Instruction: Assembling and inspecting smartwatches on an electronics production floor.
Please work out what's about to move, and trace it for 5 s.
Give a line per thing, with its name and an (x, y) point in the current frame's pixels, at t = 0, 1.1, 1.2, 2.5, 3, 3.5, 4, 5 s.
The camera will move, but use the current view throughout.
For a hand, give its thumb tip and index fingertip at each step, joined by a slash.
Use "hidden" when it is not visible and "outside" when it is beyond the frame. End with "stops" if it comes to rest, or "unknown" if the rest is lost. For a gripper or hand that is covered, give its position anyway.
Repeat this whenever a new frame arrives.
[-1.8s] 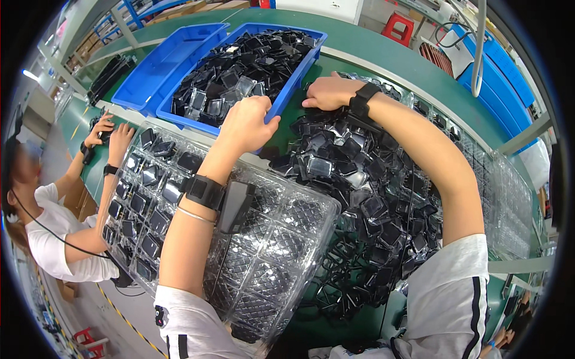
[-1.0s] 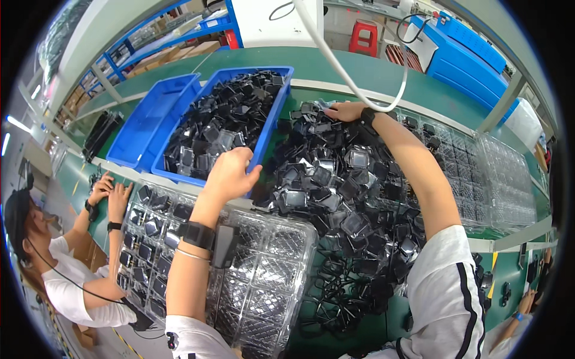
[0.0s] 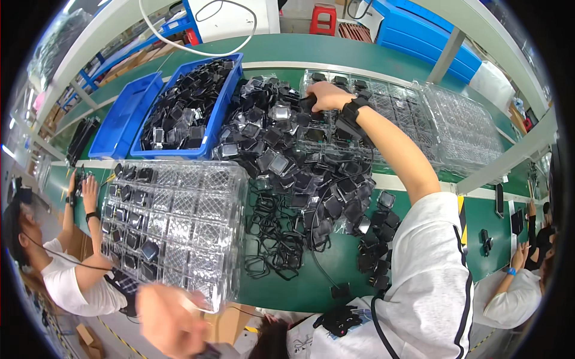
cardboard box: (229, 323) (229, 323) (229, 323) (229, 323) (229, 323) (229, 323) (212, 292) (224, 311)
left hand: (196, 299)/(191, 289) (267, 287)/(266, 285) (272, 283)/(272, 281) (316, 303)/(330, 284) (348, 219)/(352, 190) (369, 220)/(362, 191) (212, 305)/(206, 306) (272, 331)/(267, 323)
right hand: (315, 109)/(308, 94) (306, 89)/(302, 72) (313, 104)/(308, 87) unknown

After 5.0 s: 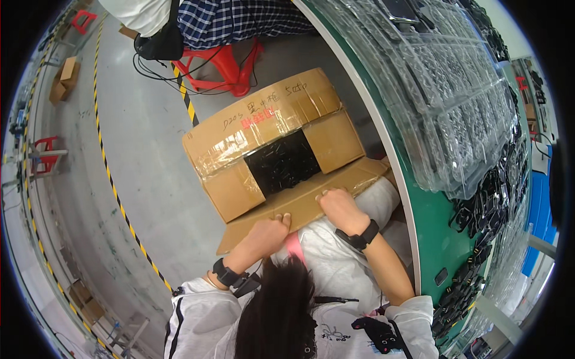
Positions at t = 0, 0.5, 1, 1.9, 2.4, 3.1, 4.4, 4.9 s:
cardboard box: (283, 160) (267, 151) (264, 169) (271, 158) (269, 158) (270, 160) (268, 139) (268, 139)
left hand: (279, 227)/(283, 213) (272, 201)/(253, 194) (230, 177)/(218, 185) (209, 128)/(197, 118) (199, 133)/(196, 120) (216, 147)/(196, 122) (291, 180)/(260, 162) (289, 176)/(257, 160)
right hand: (325, 205)/(325, 203) (299, 204)/(309, 195) (292, 175)/(298, 170) (358, 148)/(377, 132) (350, 153)/(373, 131) (349, 151)/(371, 127) (301, 139)/(313, 136) (296, 143)/(309, 141)

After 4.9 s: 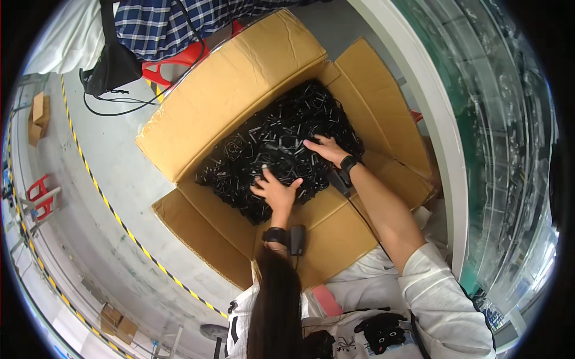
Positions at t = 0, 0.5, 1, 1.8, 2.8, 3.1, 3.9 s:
bunch of black plastic watch frames: hidden (289, 163) (290, 160) (262, 167) hidden hidden (537, 210)
left hand: (301, 181)/(262, 169) (304, 186)/(267, 161) (305, 174)/(273, 153) (272, 177)/(247, 141) unknown
right hand: (305, 143)/(318, 135) (294, 143)/(302, 138) (290, 143)/(290, 149) (265, 130)/(256, 141) unknown

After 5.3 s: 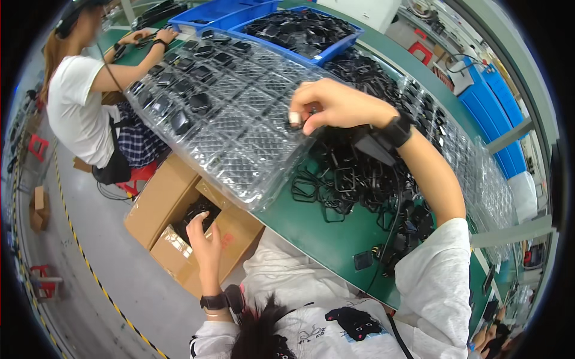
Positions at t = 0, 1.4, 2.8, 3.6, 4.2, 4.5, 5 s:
cardboard box: (193, 229) (214, 224) (207, 233) stops
left hand: (212, 225)/(205, 216) (184, 247)/(172, 240) (242, 245)/(238, 233) (258, 238)/(258, 228) (313, 266)/(308, 265) (316, 211)/(314, 219) (320, 217)/(320, 225)
right hand: (308, 131)/(300, 118) (343, 293)/(338, 281) (314, 277)/(315, 267) (315, 280)/(317, 271) (324, 281)/(323, 270) (334, 290)/(332, 281) (427, 189)/(430, 177)

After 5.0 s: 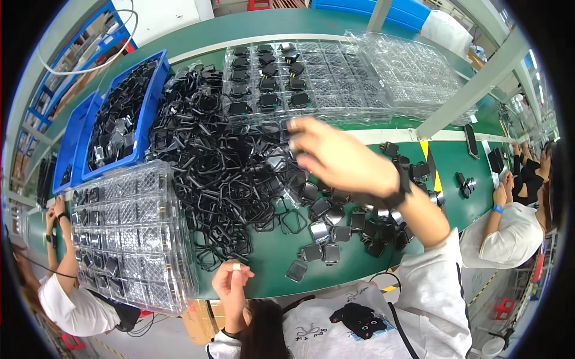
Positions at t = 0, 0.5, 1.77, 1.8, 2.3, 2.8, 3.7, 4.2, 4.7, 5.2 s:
black smartwatch body: (465, 191) (465, 191) (465, 191) (465, 191) (465, 191) (465, 191) (456, 189) (454, 189) (436, 175) (435, 173)
black smartwatch body: (460, 178) (460, 178) (460, 178) (460, 178) (460, 178) (460, 178) hidden hidden hidden (458, 197)
left hand: (236, 267)/(244, 269) (236, 266)/(243, 266) (301, 264)/(283, 233) (293, 262)/(271, 232) (313, 253)/(314, 219) (322, 226)/(309, 187) (410, 211)/(414, 185) (448, 209)/(454, 189) (437, 193)/(442, 181) (454, 202)/(460, 183)
right hand: (303, 164)/(298, 149) (298, 152)/(286, 142) (383, 255)/(386, 249) (392, 248)/(394, 241) (375, 248)/(378, 242) (428, 230)/(432, 224) (453, 180)/(455, 183) (454, 194)/(455, 190) (459, 187)/(458, 186) (457, 195)/(458, 194)

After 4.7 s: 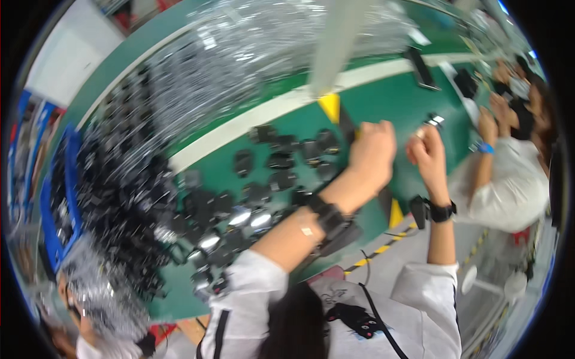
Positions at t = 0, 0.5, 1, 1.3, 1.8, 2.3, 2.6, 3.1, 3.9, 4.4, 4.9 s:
black smartwatch body: hidden (416, 152) (408, 150) (394, 158) (379, 140) stops
small bunch of black smartwatch bodies: (434, 121) (434, 121) (434, 121) (430, 126) (404, 171) (404, 185) (405, 181) (402, 180) (407, 182) (416, 179) (392, 182)
left hand: (379, 155)/(382, 137) (411, 161)/(415, 132) (400, 159)/(406, 136) (384, 161)/(388, 147) (385, 185)/(401, 150) (389, 194)/(404, 155) (389, 196)/(407, 159) (386, 199)/(399, 160) (395, 194)/(405, 158) (402, 170)/(415, 141) (354, 224)/(361, 179)
right hand: (414, 139)/(411, 137) (416, 147)/(418, 145) (399, 152)/(404, 148) (450, 111)/(449, 107) (407, 154)/(415, 148) (388, 193)/(390, 184) (390, 190)/(395, 186) (388, 191)/(393, 185) (402, 181)/(406, 179) (409, 169)/(410, 165) (364, 210)/(361, 210)

